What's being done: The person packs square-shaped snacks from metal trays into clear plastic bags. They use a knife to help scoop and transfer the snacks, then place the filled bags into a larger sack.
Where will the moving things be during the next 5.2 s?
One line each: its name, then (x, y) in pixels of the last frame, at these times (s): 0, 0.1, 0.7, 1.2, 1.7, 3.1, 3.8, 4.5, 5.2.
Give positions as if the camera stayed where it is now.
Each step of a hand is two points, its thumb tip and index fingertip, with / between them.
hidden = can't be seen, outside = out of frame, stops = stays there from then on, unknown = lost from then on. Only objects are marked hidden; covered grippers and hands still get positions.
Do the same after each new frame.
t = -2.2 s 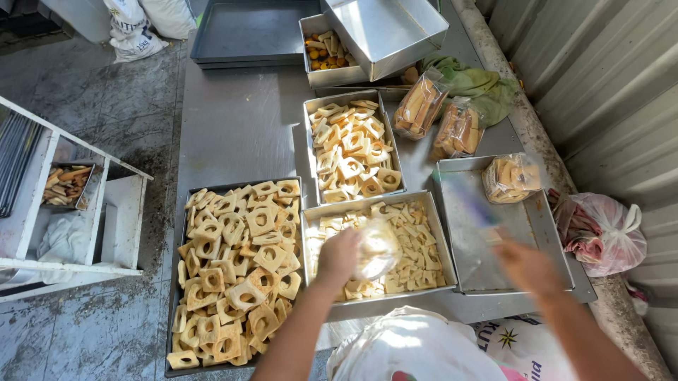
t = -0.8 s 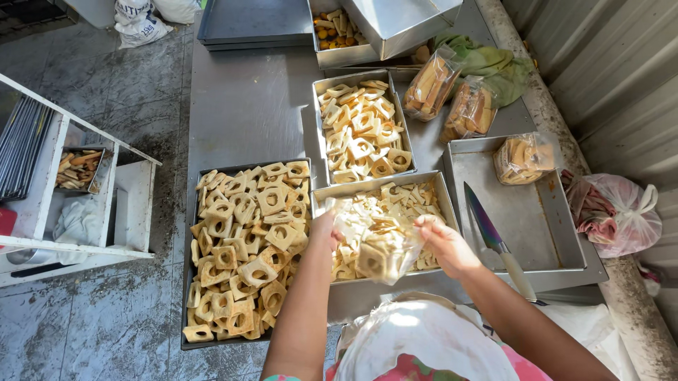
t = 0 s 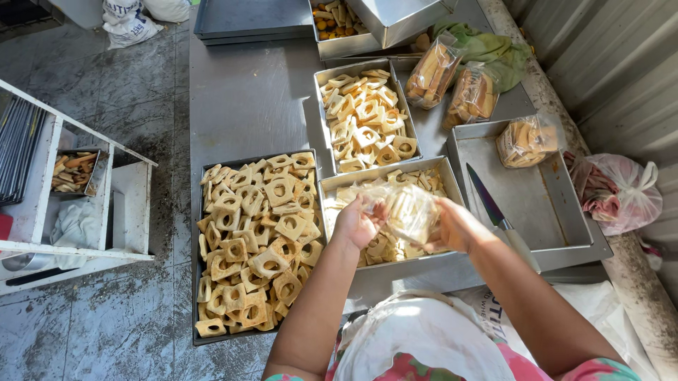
clear plastic bag of square snacks: (405, 213) (408, 208) (410, 194) (406, 191) (477, 214) hidden hidden hidden hidden
handful of square snacks with holes: hidden hidden hidden hidden hidden hidden (405, 189) (409, 146) (359, 66)
handful of square snacks with holes: hidden hidden hidden hidden hidden hidden hidden (371, 187) (374, 131)
left hand: (359, 195)/(368, 200) (361, 191)/(370, 196) (362, 186)/(370, 190) (357, 187)/(365, 192) (406, 212)/(413, 208) (381, 245)/(376, 231) (386, 218)/(402, 196) (387, 205)/(394, 195) (368, 133)/(365, 134)
right hand: (436, 197)/(416, 207) (439, 193)/(419, 203) (437, 192)/(439, 184) (440, 176)/(442, 175) (504, 258)/(508, 255) (569, 287)/(567, 280) (406, 203)/(423, 195) (417, 142)/(416, 136) (363, 63)/(364, 65)

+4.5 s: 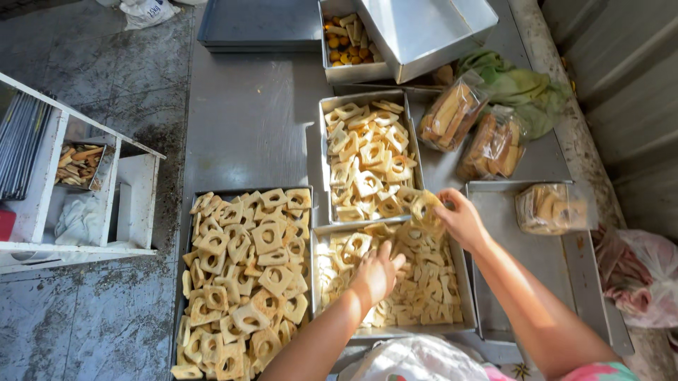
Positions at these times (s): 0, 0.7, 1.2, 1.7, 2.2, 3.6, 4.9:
handful of square snacks with holes: (425, 210) (382, 99) (393, 100) hidden hidden hidden hidden
handful of square snacks with holes: (376, 249) (385, 192) (377, 94) hidden hidden hidden hidden
left hand: (391, 273)/(401, 262) (378, 196)/(375, 192) (390, 113)/(381, 92) (351, 114)/(368, 93) (348, 122)/(343, 102) (355, 263)/(356, 251) (356, 187)/(357, 176)
right hand: (434, 208)/(434, 199) (386, 96)/(388, 98) (390, 127)/(394, 92) (395, 96)/(399, 97) (396, 96)/(397, 99) (437, 251)/(441, 234) (419, 184)/(418, 181)

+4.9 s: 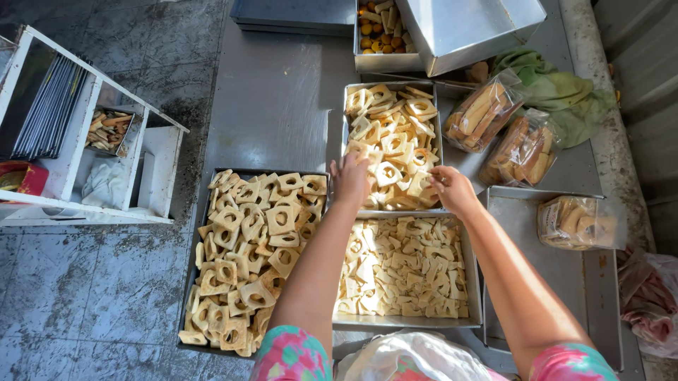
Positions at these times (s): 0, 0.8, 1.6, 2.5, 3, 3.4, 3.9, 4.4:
clear plastic bag of square snacks: (579, 223) (579, 223) (579, 223) (575, 223) (573, 220) (532, 245) (411, 309) (419, 303)
left hand: (367, 179)/(369, 168) (377, 213)/(365, 188) (360, 257)/(358, 248) (372, 299)/(369, 289) (366, 303)/(364, 292) (397, 322)/(392, 287) (407, 330)/(408, 303) (410, 316)/(412, 307)
right hand: (432, 181)/(431, 178) (432, 237)/(432, 227) (433, 298)/(439, 288) (574, 243)/(590, 244) (596, 238)/(612, 237) (566, 268)/(570, 259) (480, 307)/(493, 284) (515, 326)/(516, 325)

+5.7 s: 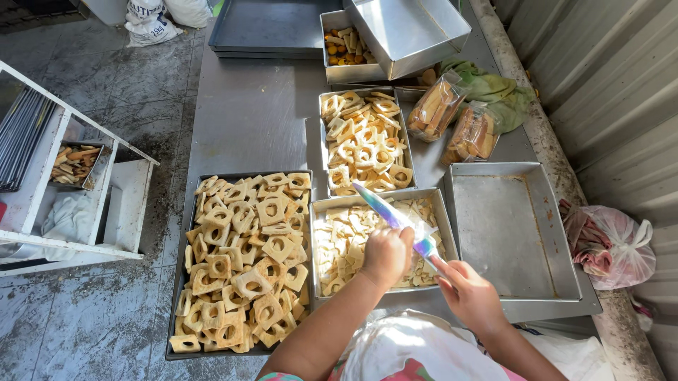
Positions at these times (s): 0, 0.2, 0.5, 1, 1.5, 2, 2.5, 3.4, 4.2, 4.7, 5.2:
iridescent knife with white handle: (416, 238) (418, 244) (552, 237) (493, 243) stops
clear plastic bag of square snacks: (411, 235) (403, 243) (371, 260) (396, 250) (379, 242) (385, 246) (388, 240) (398, 224) (529, 319) hidden hidden
left hand: (412, 240)/(409, 242) (400, 246)/(398, 246) (362, 254)/(357, 253) (380, 245)/(379, 244) (359, 215)/(364, 226) (343, 219)/(346, 230) (350, 220)/(360, 222) (356, 214)/(359, 222) (470, 302)/(474, 310) (493, 346)/(488, 351) (439, 348)/(439, 354)
right hand: (439, 281)/(432, 256) (446, 277)/(437, 256) (546, 261)/(555, 246) (396, 268)/(397, 247) (393, 265)/(391, 261) (431, 223)/(407, 222) (418, 228)/(403, 229) (426, 210)/(431, 209) (553, 372)/(564, 375) outside (543, 357)/(542, 354)

